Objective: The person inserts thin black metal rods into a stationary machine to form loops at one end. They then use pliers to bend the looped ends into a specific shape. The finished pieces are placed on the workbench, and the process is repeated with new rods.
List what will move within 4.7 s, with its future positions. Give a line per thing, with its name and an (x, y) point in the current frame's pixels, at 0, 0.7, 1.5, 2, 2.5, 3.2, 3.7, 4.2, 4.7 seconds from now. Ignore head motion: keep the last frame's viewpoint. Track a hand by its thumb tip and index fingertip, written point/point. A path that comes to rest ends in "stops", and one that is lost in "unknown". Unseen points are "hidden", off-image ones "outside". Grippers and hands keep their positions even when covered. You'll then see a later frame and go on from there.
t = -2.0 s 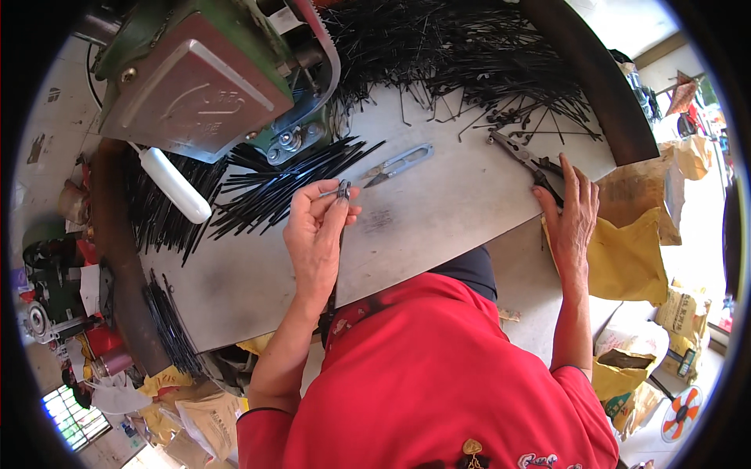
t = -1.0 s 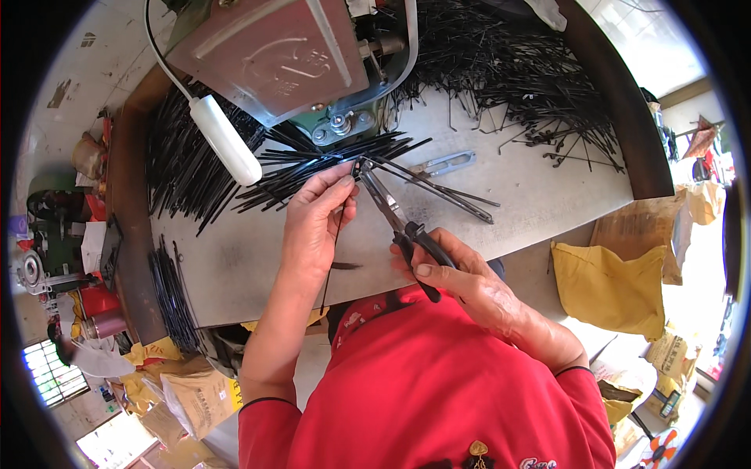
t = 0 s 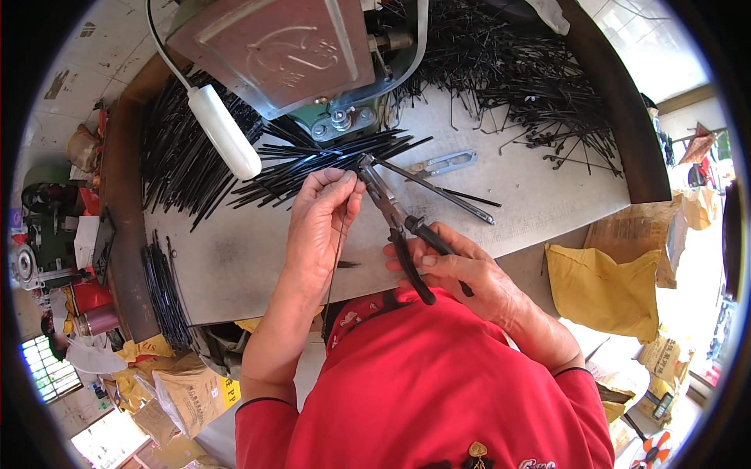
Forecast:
black-handled pliers: (399, 223) (399, 220) (398, 219) (400, 233) (420, 249) (555, 193) (555, 184) stops
hinged black rod assembly: (428, 186) (430, 187) (432, 187) (428, 195) (436, 213) (424, 204) (434, 204) (454, 199) (353, 184)
right hand: (427, 256)/(420, 254) (430, 255)/(420, 253) (425, 257)/(418, 253) (413, 283)/(397, 264) (439, 299)/(434, 242) (543, 225)/(559, 192) (384, 232)/(371, 228) (412, 242)/(406, 237) (421, 206)/(408, 171)

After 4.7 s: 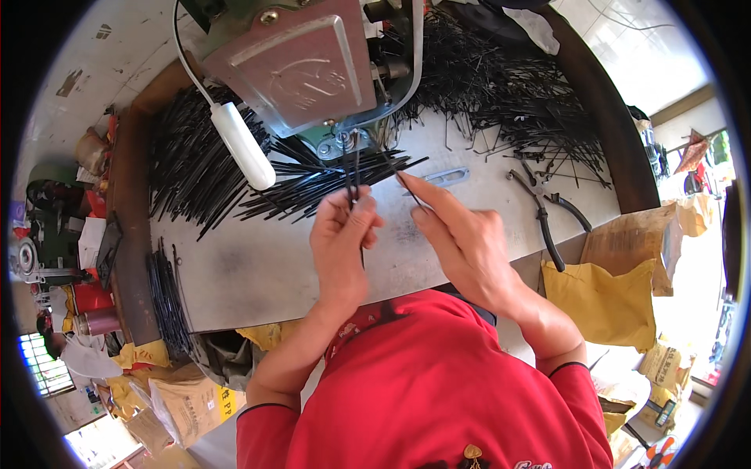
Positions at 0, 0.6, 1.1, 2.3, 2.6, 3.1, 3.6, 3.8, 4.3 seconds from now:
light blue thread snips: (444, 178) (444, 178) (444, 178) (444, 178) (444, 178) (444, 178) (444, 178) (467, 160) (460, 162)
hinged black rod assembly: (356, 199) (360, 213) (359, 213) (365, 219) (350, 246) (182, 275) hidden hidden hidden
left hand: (370, 204)/(368, 194) (350, 165)/(341, 169) (351, 161)/(337, 166) (350, 159)/(329, 166) (336, 192)/(321, 192) (189, 252)/(172, 237) (432, 204)/(441, 182) (437, 192)/(447, 176) (408, 177)/(403, 182)
right hand: (417, 219)/(405, 187) (377, 184)/(367, 171) (382, 177)/(367, 168) (380, 179)/(363, 169) (373, 205)/(354, 194) (539, 203)/(542, 181) (497, 159)/(494, 153) (503, 150)/(500, 144) (468, 183)/(458, 182)

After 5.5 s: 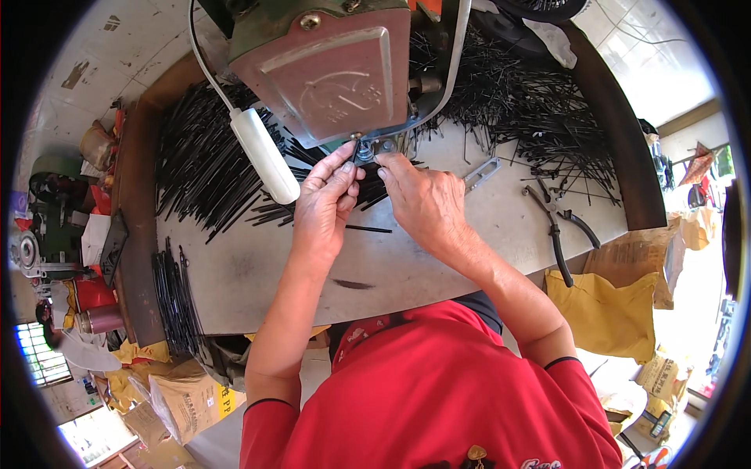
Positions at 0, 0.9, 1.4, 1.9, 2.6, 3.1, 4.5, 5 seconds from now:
short black metal rod: (353, 158) (355, 157) (356, 157) (357, 156) (356, 157) (356, 153) (410, 238) (387, 186)
left hand: (350, 166)/(351, 147) (351, 166)/(352, 148) (353, 166)/(354, 146) (354, 167)/(356, 147) (353, 166)/(355, 147) (346, 163)/(354, 146) (267, 176)/(260, 163) (354, 166)/(349, 149)
right hand: (391, 176)/(393, 167) (387, 177)/(388, 163) (386, 173)/(386, 159) (385, 174)/(384, 158) (384, 175)/(381, 161) (386, 170)/(387, 164) (402, 242)/(401, 240) (380, 160)/(374, 166)

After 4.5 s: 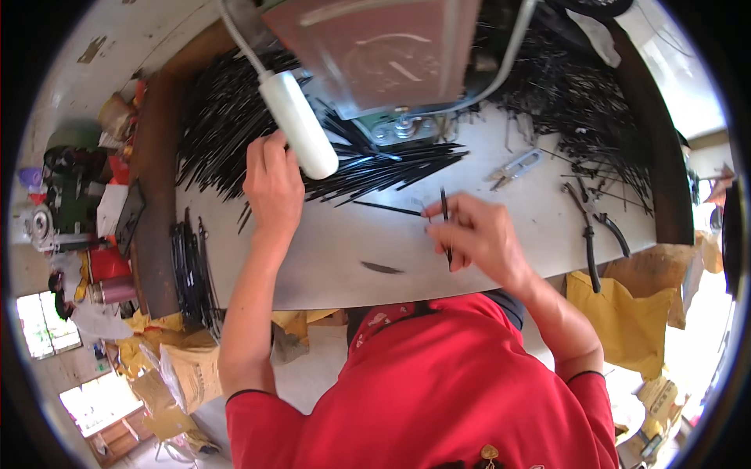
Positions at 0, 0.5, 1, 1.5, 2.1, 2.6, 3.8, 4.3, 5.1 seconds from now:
short black metal rod: (446, 225) (426, 168) stops
left hand: (297, 148)/(290, 135) (392, 144)/(387, 126) (392, 143)/(392, 125) (395, 145)/(395, 126) (392, 142)/(393, 126) stops
right hand: (437, 229)/(437, 227) (421, 140)/(414, 145) (420, 139)/(412, 142) (415, 145)/(412, 147) (414, 142)/(409, 144) (414, 139)/(416, 142) (417, 138)/(415, 145) stops

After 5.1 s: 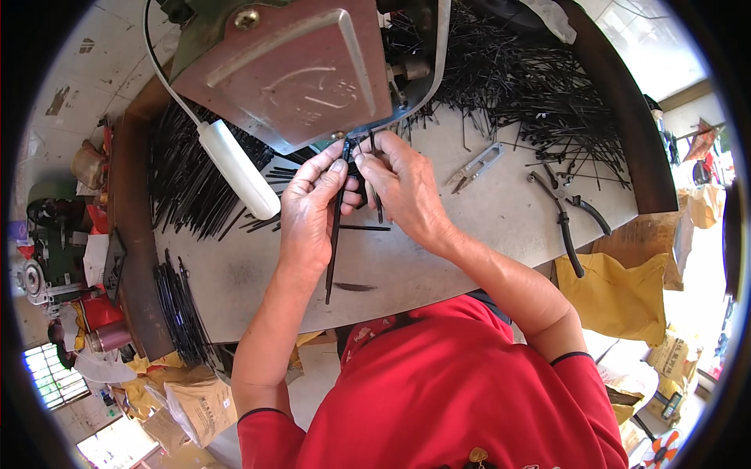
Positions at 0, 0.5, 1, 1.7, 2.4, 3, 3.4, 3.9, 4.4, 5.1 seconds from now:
short black metal rod: (377, 182) (386, 177) (358, 164) (370, 180) (397, 142) (401, 136) (395, 126) (382, 133) (291, 221) (288, 223)
long black metal rod: (336, 225) (315, 226) (357, 228) (362, 222) (298, 157) (308, 166) (301, 160) (328, 143) (303, 243) (303, 245)
left hand: (340, 165)/(343, 147) (334, 161)/(336, 146) (351, 203)/(351, 187) (371, 226)/(366, 195) (294, 156)/(288, 157) (313, 161)/(312, 160) (307, 155)/(304, 151) (282, 151)/(287, 146) (267, 167)/(274, 159) (269, 181)/(272, 169)
right hand: (365, 159)/(369, 165) (365, 151)/(369, 159) (355, 170)/(358, 172) (372, 191)/(370, 179) (410, 135)/(399, 138) (413, 131)/(404, 132) (409, 120)/(397, 126) (414, 125)/(402, 131) (562, 162)/(558, 155) (551, 157)/(550, 153)

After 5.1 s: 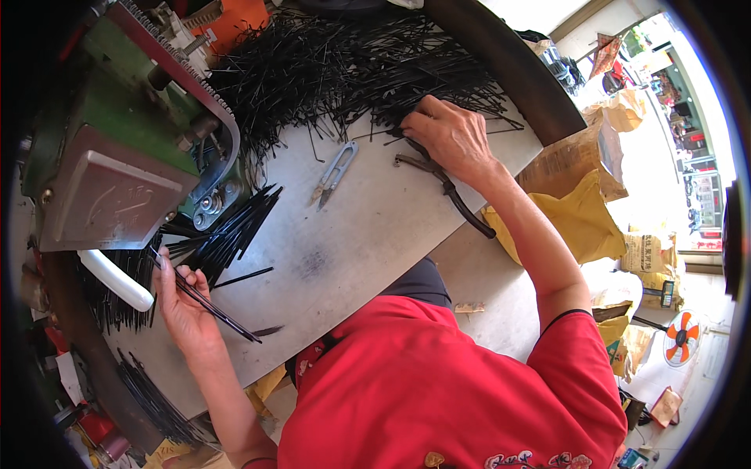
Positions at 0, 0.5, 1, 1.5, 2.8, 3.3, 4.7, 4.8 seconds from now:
short black metal rod: (191, 293) (197, 295) (222, 270) (221, 271) (224, 271) (221, 273) (230, 263) (232, 258)
long black metal rod: (211, 308) (217, 314) (240, 281) (234, 277) (235, 276) (231, 277) (253, 268) (256, 264)
thin black hooked wire: hidden hidden (296, 268) (282, 264) (285, 257) (296, 245) (289, 246) (291, 249)
left hand: (161, 262)/(162, 249) (170, 266)/(166, 250) (209, 227)/(209, 216) (208, 214)/(207, 205) (206, 211)/(207, 204) (208, 210)/(209, 208) (215, 217)/(210, 223) (216, 217)/(211, 222)
right hand: (418, 131)/(416, 127) (407, 134)/(406, 127) (228, 219)/(236, 212) (224, 204)/(229, 210) (218, 203)/(222, 207) (214, 202)/(224, 206) (232, 205)/(229, 214) (230, 206)/(225, 216)

